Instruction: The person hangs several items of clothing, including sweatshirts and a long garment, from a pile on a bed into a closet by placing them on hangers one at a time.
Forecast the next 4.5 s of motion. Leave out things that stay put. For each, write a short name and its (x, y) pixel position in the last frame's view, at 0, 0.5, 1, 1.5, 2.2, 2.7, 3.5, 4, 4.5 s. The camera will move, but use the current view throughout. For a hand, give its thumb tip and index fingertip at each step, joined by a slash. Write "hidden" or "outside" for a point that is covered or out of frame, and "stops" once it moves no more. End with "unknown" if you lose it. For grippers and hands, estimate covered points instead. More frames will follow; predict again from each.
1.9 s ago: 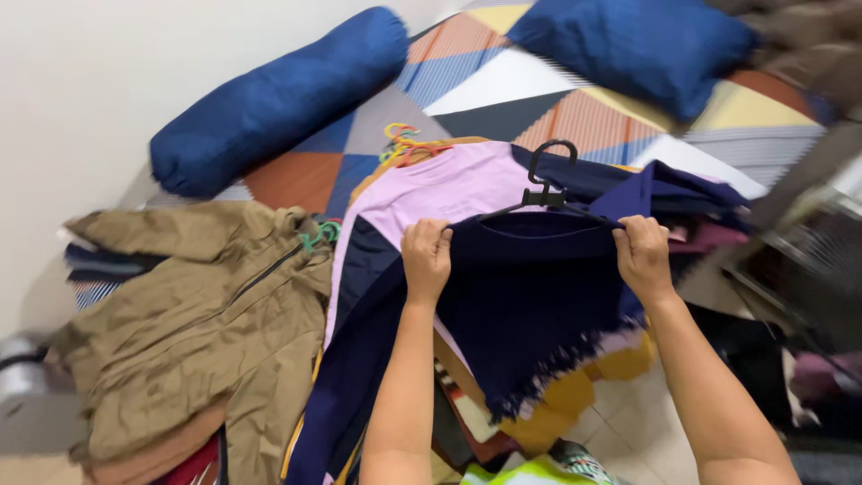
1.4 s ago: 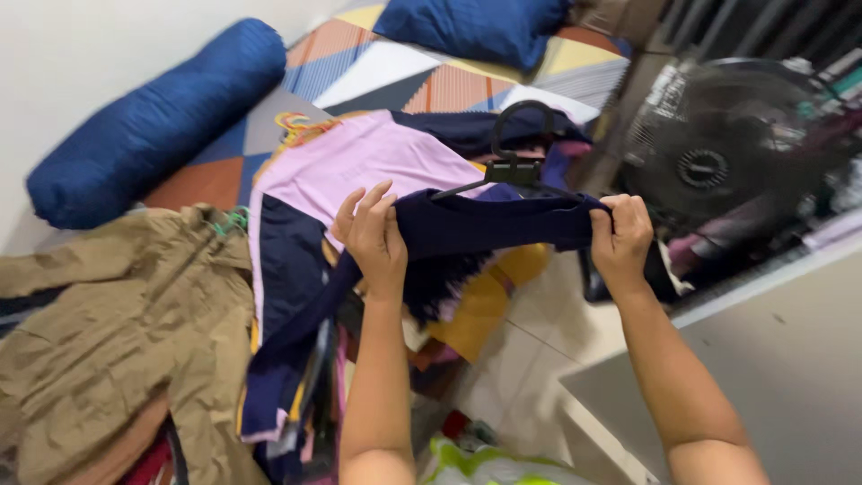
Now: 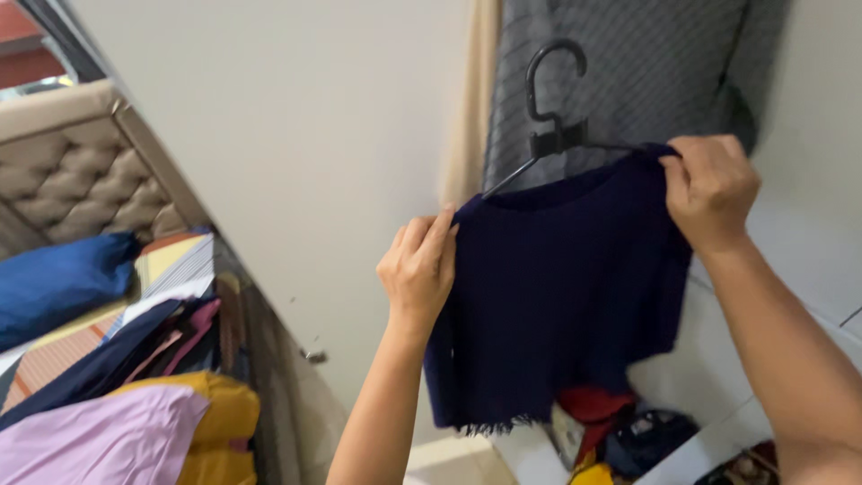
navy fringed sweater on black hanger: (559, 296) (574, 146) (589, 119) (585, 163) stops
left hand: (451, 224)/(451, 207) outside outside (560, 64)/(556, 15) (395, 308)/(387, 279) (208, 444)/(190, 426) outside outside outside
right hand: (672, 155)/(675, 156) outside unknown

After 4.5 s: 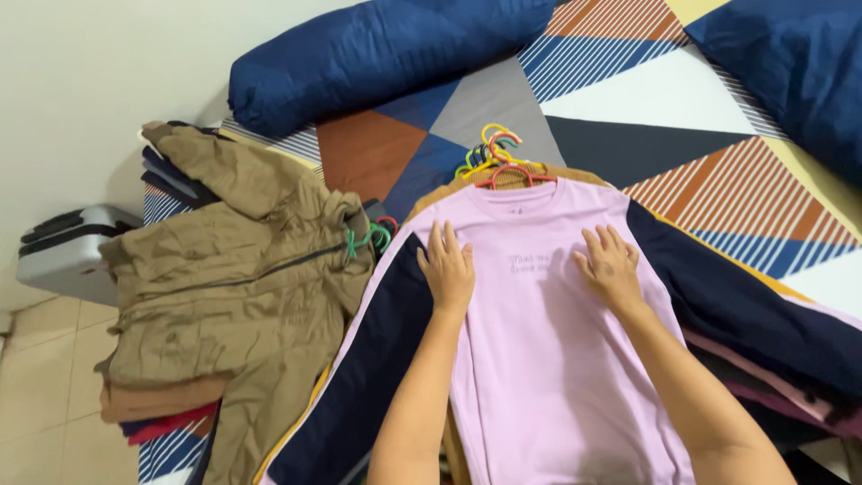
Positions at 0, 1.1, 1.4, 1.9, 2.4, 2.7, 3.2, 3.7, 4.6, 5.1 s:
pink sweatshirt with navy sleeves on red hanger: (545, 330) (573, 381) (578, 428) outside outside outside outside hidden outside outside
left hand: (473, 246)/(448, 222) (489, 277)/(481, 269) (500, 304)/(497, 296) (523, 445)/(533, 433) outside outside outside unknown
right hand: (577, 255)/(588, 230) (644, 284)/(647, 276) (707, 348)/(714, 342) outside outside outside unknown

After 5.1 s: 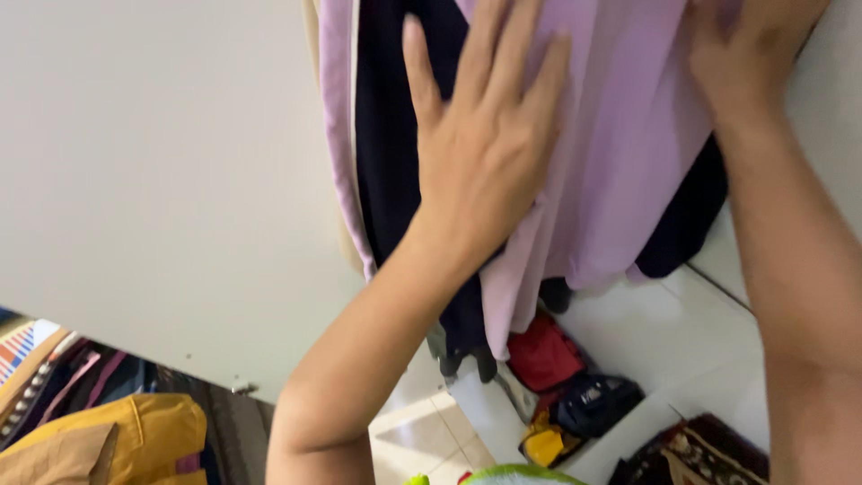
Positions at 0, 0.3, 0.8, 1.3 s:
left hand: (519, 101)/(548, 35) (546, 273)/(546, 236) (491, 362)/(486, 335) outside/(317, 481)

